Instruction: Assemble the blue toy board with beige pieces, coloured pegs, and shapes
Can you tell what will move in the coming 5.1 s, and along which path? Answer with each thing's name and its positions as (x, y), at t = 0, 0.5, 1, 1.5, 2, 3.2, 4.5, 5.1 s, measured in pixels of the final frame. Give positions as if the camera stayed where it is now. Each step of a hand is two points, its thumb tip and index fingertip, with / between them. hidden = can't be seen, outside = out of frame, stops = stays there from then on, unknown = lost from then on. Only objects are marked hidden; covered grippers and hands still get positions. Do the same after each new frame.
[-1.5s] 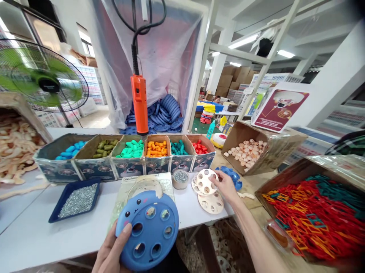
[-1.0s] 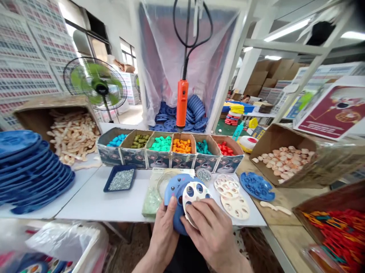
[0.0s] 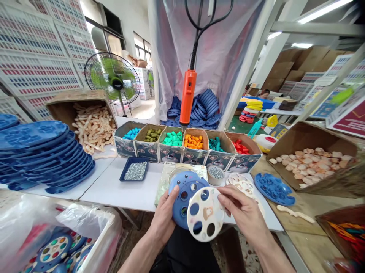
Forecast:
blue round toy board: (185, 197) (191, 200) (190, 197) (192, 198) (190, 198) (187, 198) (191, 214) (184, 205)
cream disc with six holes: (205, 214) (204, 214) (199, 209) (203, 211) (196, 206) (187, 203) (192, 224) (184, 210)
left hand: (182, 184)/(186, 185) (199, 202)/(195, 193) (194, 202)/(190, 188) (196, 209)/(192, 192) (186, 195)/(177, 188) (178, 193)/(175, 183) (191, 217)/(189, 207) (178, 196)/(175, 193)
right hand: (218, 194)/(213, 190) (195, 191)/(193, 186) (212, 201)/(210, 195) (217, 204)/(214, 193) (204, 214)/(208, 191) (207, 206)/(206, 190) (198, 203)/(200, 194) (202, 202)/(204, 188)

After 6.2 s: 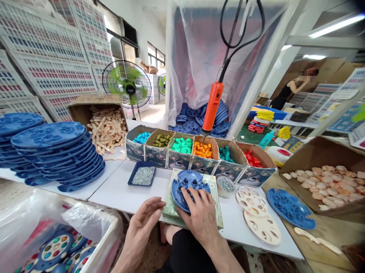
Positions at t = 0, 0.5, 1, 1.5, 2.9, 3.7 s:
left hand: (160, 209)/(160, 199) (134, 192)/(136, 191) (128, 161)/(126, 157) (125, 162)/(124, 160) (197, 213)/(203, 203) (195, 213)/(203, 204)
right hand: (178, 205)/(181, 189) (183, 205)/(186, 195) (186, 207)/(187, 198) (187, 202)/(188, 196) (198, 168)/(195, 168) (206, 170)/(202, 166)

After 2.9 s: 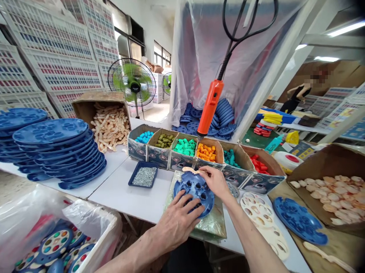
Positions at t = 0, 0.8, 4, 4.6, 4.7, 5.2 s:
small beige shell piece: hidden hidden (204, 203) (210, 214) (206, 212) (204, 211)
left hand: (199, 220)/(206, 210) (197, 220)/(206, 211) (202, 198)/(204, 194) (208, 207)/(209, 202) (206, 207)/(206, 201) (207, 210)/(205, 204)
right hand: (201, 172)/(198, 171) (210, 174)/(206, 169) (235, 215)/(226, 204) (235, 218)/(233, 202) (231, 219)/(226, 202) (236, 214)/(226, 200)

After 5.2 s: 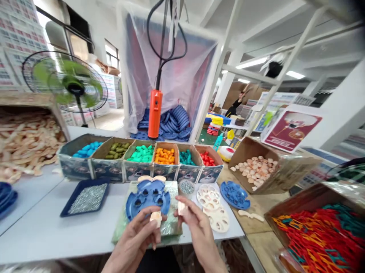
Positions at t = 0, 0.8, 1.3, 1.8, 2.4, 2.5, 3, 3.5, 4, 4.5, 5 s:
small beige shell piece: (156, 219) (139, 214) (144, 220) (143, 220) (141, 218) (137, 213) (134, 188) (135, 190) (136, 191) (134, 191) (138, 191)
small beige shell piece: (182, 208) (173, 188) (168, 190) (168, 190) stops
left hand: (157, 217)/(159, 211) (141, 220)/(145, 205) (143, 225)/(150, 213) (143, 224)/(149, 215) (141, 224)/(148, 212) (136, 217)/(142, 204) (132, 189)/(139, 183) (136, 193)/(142, 186) (137, 194)/(143, 190) (132, 198)/(138, 185) (134, 201)/(139, 188)
right hand: (183, 211)/(178, 200) (173, 191)/(172, 184) (166, 193)/(161, 188) (165, 194)/(161, 189) (157, 208)/(155, 192) (148, 222)/(145, 203) (141, 230)/(142, 210) (142, 229)/(142, 209) (142, 229)/(142, 210) (145, 232)/(145, 211) (165, 224)/(163, 207)

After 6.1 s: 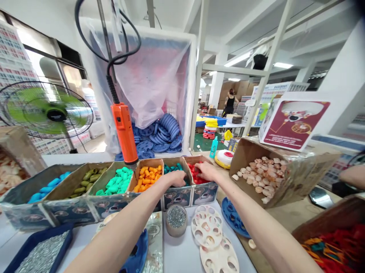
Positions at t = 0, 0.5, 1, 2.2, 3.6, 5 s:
red peg: hidden hidden (195, 167) (163, 219) (129, 239) (129, 239)
dark teal peg: hidden hidden hidden (131, 221) outside (133, 254)
left hand: (188, 186)/(187, 181) (190, 184)/(188, 180) (189, 184)/(187, 181) (127, 231)/(136, 216) outside outside
right hand: (195, 175)/(196, 170) (194, 174)/(194, 169) (196, 167)/(194, 164) (162, 222)/(166, 214) outside (173, 240)/(168, 235)

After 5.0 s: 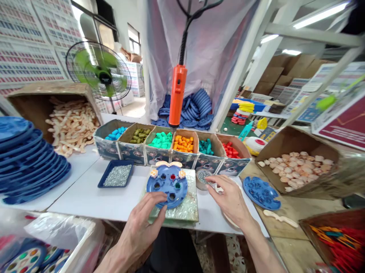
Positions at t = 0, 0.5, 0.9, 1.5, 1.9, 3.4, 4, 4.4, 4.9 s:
orange peg: hidden hidden hidden hidden hidden (192, 151) (185, 186) (177, 193) (174, 196)
mint green peg: hidden hidden hidden hidden hidden (145, 148) (145, 203) (143, 212) (146, 214)
left hand: (163, 205)/(168, 203) (185, 167)/(189, 165) (196, 148)/(194, 147) (195, 154)/(193, 150) (198, 153)/(202, 155) (147, 150)/(150, 146) (146, 205)/(153, 196) (145, 213)/(153, 206) (146, 216)/(151, 208)
right hand: (209, 184)/(205, 181) (215, 152)/(211, 149) (199, 150)/(200, 148) (204, 155)/(200, 154) (201, 138)/(197, 137) (196, 155)/(190, 152) (186, 188)/(183, 183) (172, 195)/(173, 193) (172, 199)/(172, 196)

